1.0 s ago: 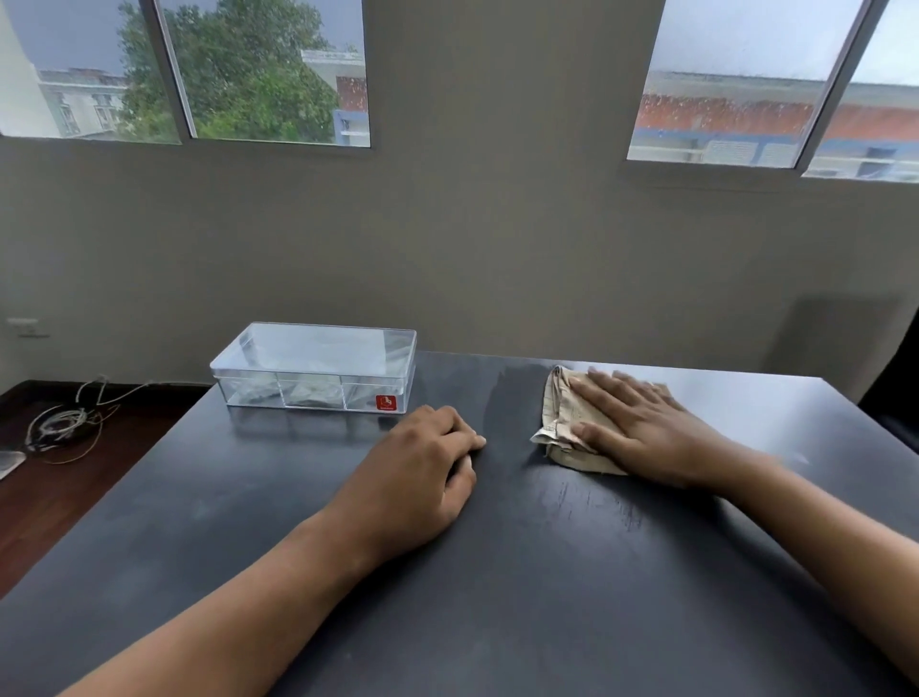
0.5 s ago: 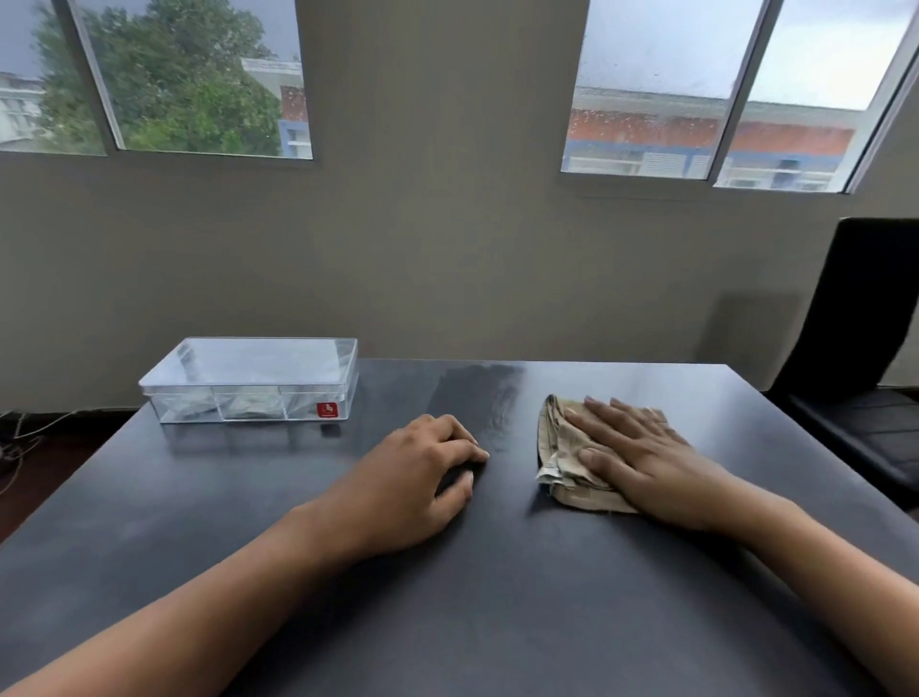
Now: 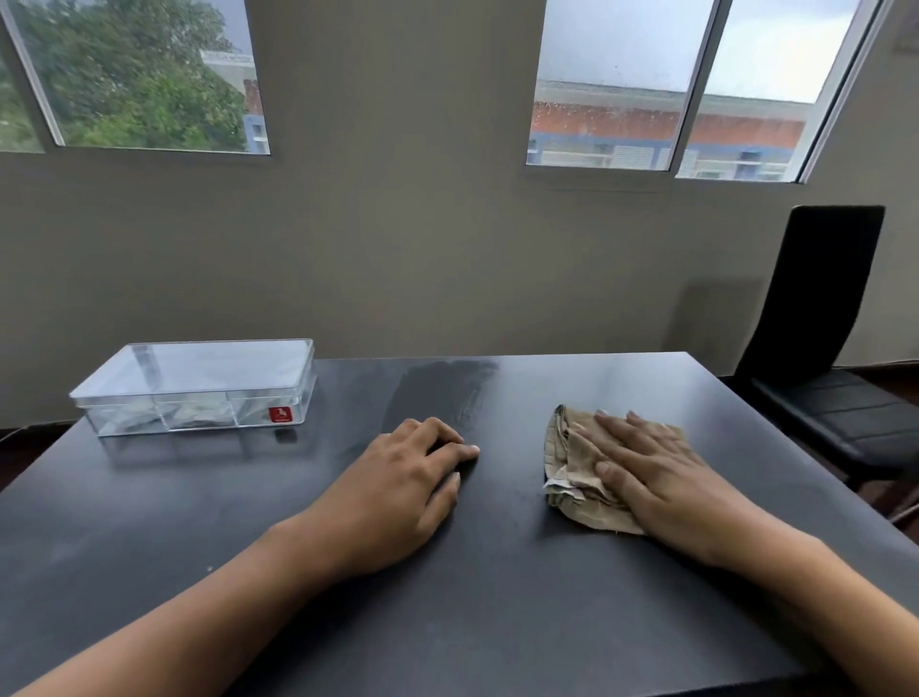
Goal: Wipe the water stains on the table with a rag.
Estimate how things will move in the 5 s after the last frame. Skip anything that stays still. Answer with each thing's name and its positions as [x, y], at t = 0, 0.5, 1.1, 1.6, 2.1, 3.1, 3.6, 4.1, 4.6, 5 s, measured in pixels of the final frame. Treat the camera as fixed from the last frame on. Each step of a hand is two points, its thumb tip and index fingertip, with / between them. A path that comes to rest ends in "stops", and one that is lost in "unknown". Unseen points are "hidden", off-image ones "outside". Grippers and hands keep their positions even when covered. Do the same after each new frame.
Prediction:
beige cloth rag: [597, 470] [573, 435] [492, 411] [469, 388] [472, 401] [583, 469] [583, 546] [614, 556] [740, 537] [839, 544]
left hand: [462, 474]/[478, 447] [456, 472]/[461, 430] [369, 485]/[376, 435] [343, 485]/[360, 448] [342, 485]/[359, 446] [388, 502]/[403, 476] [549, 472]/[523, 430] [592, 501]/[582, 470] [722, 459]/[711, 429] [781, 495]/[769, 471]
right hand: [598, 464]/[569, 428] [547, 435]/[555, 385] [467, 415]/[474, 369] [431, 394]/[453, 352] [443, 405]/[454, 355] [562, 483]/[553, 411] [591, 559]/[549, 483] [638, 530]/[647, 496] [825, 485]/[819, 451] [851, 451]/[850, 418]

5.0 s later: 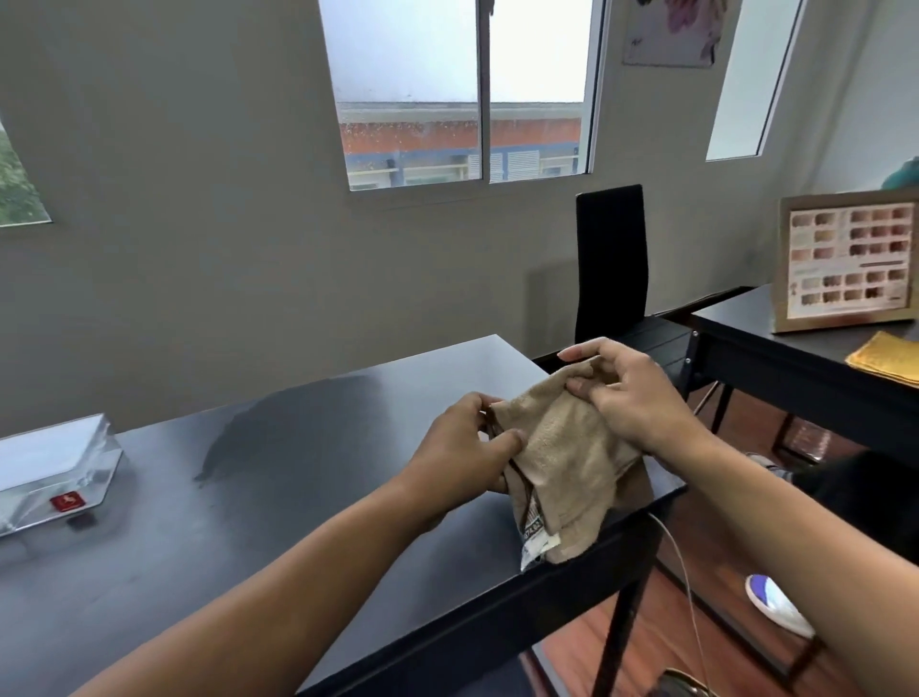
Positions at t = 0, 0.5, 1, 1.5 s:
beige cloth rag: [564, 457] [549, 477] [547, 479] [562, 466]
left hand: [517, 434]/[511, 417] [512, 455]/[496, 424] [499, 456]/[491, 422] [443, 452]/[436, 416]
right hand: [567, 385]/[558, 361] [549, 418]/[539, 397] [545, 420]/[536, 396] [488, 414]/[486, 388]

